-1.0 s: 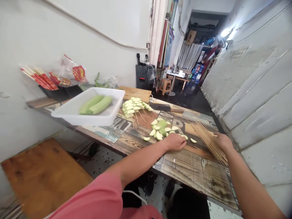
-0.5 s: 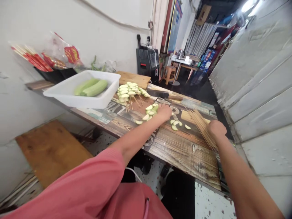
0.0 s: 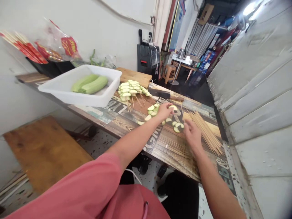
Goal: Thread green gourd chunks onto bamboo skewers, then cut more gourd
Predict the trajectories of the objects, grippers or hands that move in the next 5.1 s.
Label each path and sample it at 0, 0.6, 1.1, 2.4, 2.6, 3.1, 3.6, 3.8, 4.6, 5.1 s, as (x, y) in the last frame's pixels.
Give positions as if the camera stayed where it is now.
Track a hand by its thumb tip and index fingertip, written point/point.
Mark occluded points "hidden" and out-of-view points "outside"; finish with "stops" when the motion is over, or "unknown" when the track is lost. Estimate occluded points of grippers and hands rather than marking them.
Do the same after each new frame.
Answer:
bamboo skewer: (183, 116) (179, 121) (179, 121) (180, 130) (180, 131) (187, 141) (194, 139) (193, 138) (181, 127) (181, 127)
green gourd chunk: (173, 108) (172, 104) (172, 104) (174, 106) (175, 106) (187, 120) (193, 120) (190, 120) (179, 123) (180, 122)
left hand: (173, 108)/(174, 105) (170, 103)/(170, 103) (171, 104)/(171, 103) (173, 100)/(174, 104) (175, 102)/(174, 104) (188, 115)/(187, 118) (170, 122)/(169, 118) (169, 123)/(171, 121) (169, 103)/(169, 102) (170, 103)/(170, 103)
right hand: (186, 124)/(185, 120) (180, 129)/(178, 124) (179, 129)/(178, 124) (176, 126)/(173, 127) (177, 126)/(173, 128) (184, 122)/(180, 124) (192, 121)/(189, 124) (189, 123)/(187, 125) (180, 127)/(177, 128) (179, 127)/(176, 128)

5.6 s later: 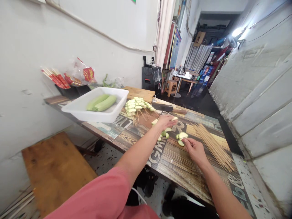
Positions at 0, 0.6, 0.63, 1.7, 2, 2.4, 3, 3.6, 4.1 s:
bamboo skewer: (185, 139) (184, 139) (184, 139) (193, 137) (190, 137) (185, 138) stops
green gourd chunk: (183, 135) (183, 135) (183, 135) (192, 132) (189, 132) (183, 135) stops
green gourd chunk: (175, 119) (176, 120) (177, 120) (191, 127) (188, 127) (181, 130) stops
left hand: (174, 117)/(174, 117) (176, 119)/(175, 118) (176, 119)/(175, 119) (169, 130)/(170, 129) (175, 123)/(176, 121) (172, 115)/(172, 115) (172, 115)/(171, 116) stops
right hand: (183, 140)/(181, 142) (183, 140)/(180, 141) (183, 140)/(180, 141) (192, 135)/(189, 137) (189, 137)/(185, 137) (185, 140)/(181, 140) stops

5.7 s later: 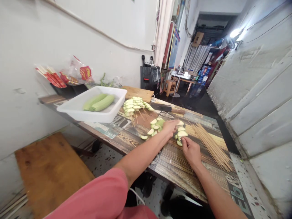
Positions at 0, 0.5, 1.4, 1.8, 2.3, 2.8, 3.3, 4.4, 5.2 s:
bamboo skewer: (183, 137) (188, 135) (192, 135) (191, 136) (191, 136) (191, 137) (185, 137) (184, 138) (182, 139)
green gourd chunk: (182, 134) (187, 130) (190, 130) (190, 131) (190, 132) (190, 132) (183, 133) (182, 134) (181, 135)
green gourd chunk: (181, 129) (185, 125) (189, 125) (188, 127) (188, 127) (187, 128) (181, 128) (180, 130) (179, 130)
green gourd chunk: (180, 123) (183, 121) (187, 121) (185, 122) (185, 122) (184, 124) (179, 124) (178, 125) (177, 126)
left hand: (181, 121)/(179, 122) (174, 113)/(175, 117) (168, 126)/(164, 122) (170, 125)/(170, 119) (170, 122)/(170, 119) (171, 119)/(174, 113) (169, 112)/(169, 110) (172, 114)/(172, 113) (173, 113)/(173, 115)
right hand: (183, 139)/(179, 140) (188, 135)/(184, 137) (192, 135)/(189, 136) (191, 135)/(187, 137) (191, 135)/(188, 137) (190, 136)/(187, 138) (185, 139)/(181, 139) (184, 140)/(180, 140) (183, 140)/(179, 141)

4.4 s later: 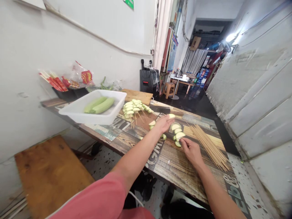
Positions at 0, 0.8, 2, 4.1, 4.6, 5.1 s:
bamboo skewer: hidden hidden hidden hidden (200, 134) (189, 139)
green gourd chunk: (171, 116) (172, 119) (175, 121) hidden hidden hidden
left hand: (170, 116)/(170, 115) (171, 114)/(171, 116) (175, 117)/(175, 119) (166, 120)/(169, 119) (169, 129)/(169, 122) unknown
right hand: (181, 140)/(178, 141) (181, 141)/(177, 142) (181, 140)/(177, 140) (206, 139)/(207, 141) (206, 137)/(204, 139) (188, 139)/(187, 141)

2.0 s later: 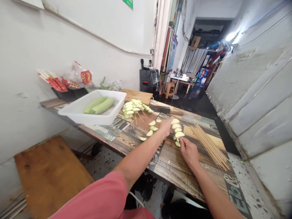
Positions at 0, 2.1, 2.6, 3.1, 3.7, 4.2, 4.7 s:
bamboo skewer: hidden hidden (200, 134) (189, 138) (186, 140) (184, 139) (188, 151)
left hand: (175, 117)/(175, 119) (166, 120)/(169, 118) (169, 129)/(169, 122) unknown
right hand: (181, 140)/(178, 140) (206, 138)/(207, 141) (206, 136)/(204, 139) (189, 139)/(187, 141) (187, 140)/(186, 142) (185, 139)/(184, 142) (182, 139)/(178, 139)

